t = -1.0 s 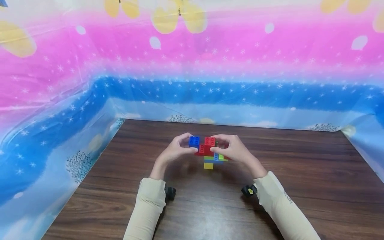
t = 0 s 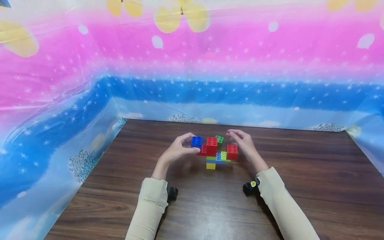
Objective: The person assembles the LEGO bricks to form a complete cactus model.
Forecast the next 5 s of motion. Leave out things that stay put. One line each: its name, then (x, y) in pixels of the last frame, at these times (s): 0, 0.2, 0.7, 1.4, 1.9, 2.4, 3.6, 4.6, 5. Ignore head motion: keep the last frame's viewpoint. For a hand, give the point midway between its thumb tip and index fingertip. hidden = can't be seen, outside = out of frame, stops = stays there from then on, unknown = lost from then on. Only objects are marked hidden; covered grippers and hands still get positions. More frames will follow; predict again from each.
green LEGO brick: (220, 141) (220, 141) (220, 142) (224, 139) (228, 133) (218, 134) (212, 136) stops
right hand: (224, 131) (220, 133) (214, 139) (219, 136) (222, 128) (212, 132) (207, 134) stops

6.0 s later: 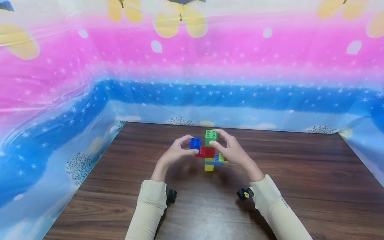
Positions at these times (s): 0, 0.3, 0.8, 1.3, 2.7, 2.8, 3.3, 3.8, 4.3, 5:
multicolored LEGO cactus model: (209, 156) (209, 156) (209, 156) (209, 156) (208, 152) (208, 151) (205, 150) (208, 151) (212, 150) (213, 148)
green LEGO brick: (211, 138) (211, 138) (211, 138) (211, 138) (206, 128) (206, 127) (205, 125) (208, 125) (211, 125) (211, 125)
left hand: (194, 145) (194, 145) (195, 144) (195, 144) (191, 138) (191, 137) (189, 135) (191, 133) (196, 137) (197, 137)
right hand: (206, 137) (205, 136) (206, 134) (218, 132) (220, 141) (220, 140) (218, 142) (221, 141) (226, 140) (225, 138)

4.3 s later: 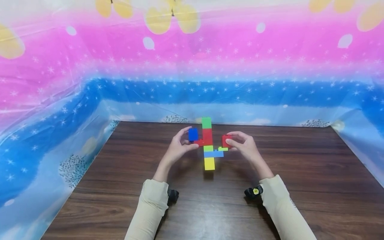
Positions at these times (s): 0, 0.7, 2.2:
green LEGO brick: (206, 123) (207, 122) (209, 133)
left hand: (191, 135) (192, 134) (195, 142)
right hand: (221, 137) (221, 135) (223, 147)

